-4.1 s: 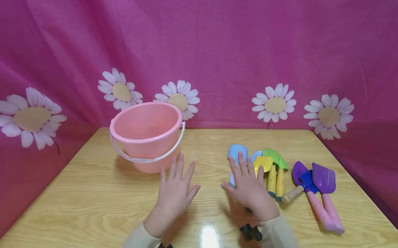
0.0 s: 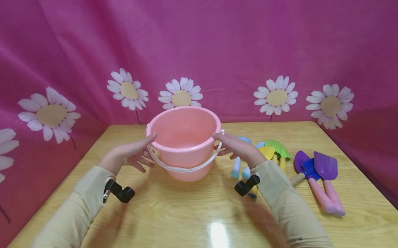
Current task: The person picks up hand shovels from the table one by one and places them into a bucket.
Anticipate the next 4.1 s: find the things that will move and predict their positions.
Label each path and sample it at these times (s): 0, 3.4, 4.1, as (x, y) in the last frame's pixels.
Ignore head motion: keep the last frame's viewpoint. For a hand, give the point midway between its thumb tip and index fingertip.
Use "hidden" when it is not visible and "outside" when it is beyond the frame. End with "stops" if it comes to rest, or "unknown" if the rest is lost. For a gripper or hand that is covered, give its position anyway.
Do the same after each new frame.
purple square shovel with pink handle: (327, 180) (329, 169) (314, 146)
right hand: (214, 135) (327, 177) (315, 155)

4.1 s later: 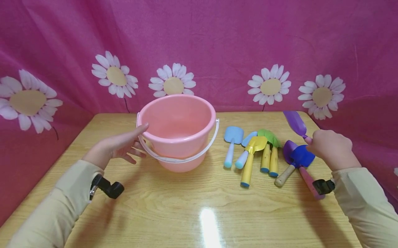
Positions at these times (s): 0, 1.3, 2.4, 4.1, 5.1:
purple square shovel with pink handle: (306, 137) (294, 130) (259, 102) (196, 120) (204, 115)
right hand: (307, 146) (295, 138) (272, 107) (195, 110) (199, 125)

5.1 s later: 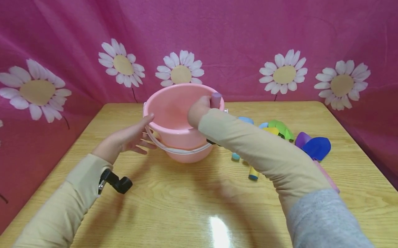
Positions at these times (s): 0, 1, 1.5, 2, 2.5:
right hand: (207, 117) (211, 99) (224, 100) (247, 101) (270, 105)

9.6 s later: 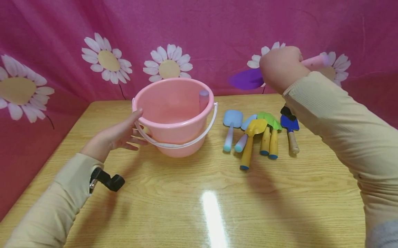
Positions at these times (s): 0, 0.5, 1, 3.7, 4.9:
purple pointed trowel with pink handle: hidden (254, 67) (231, 69) hidden (199, 112)

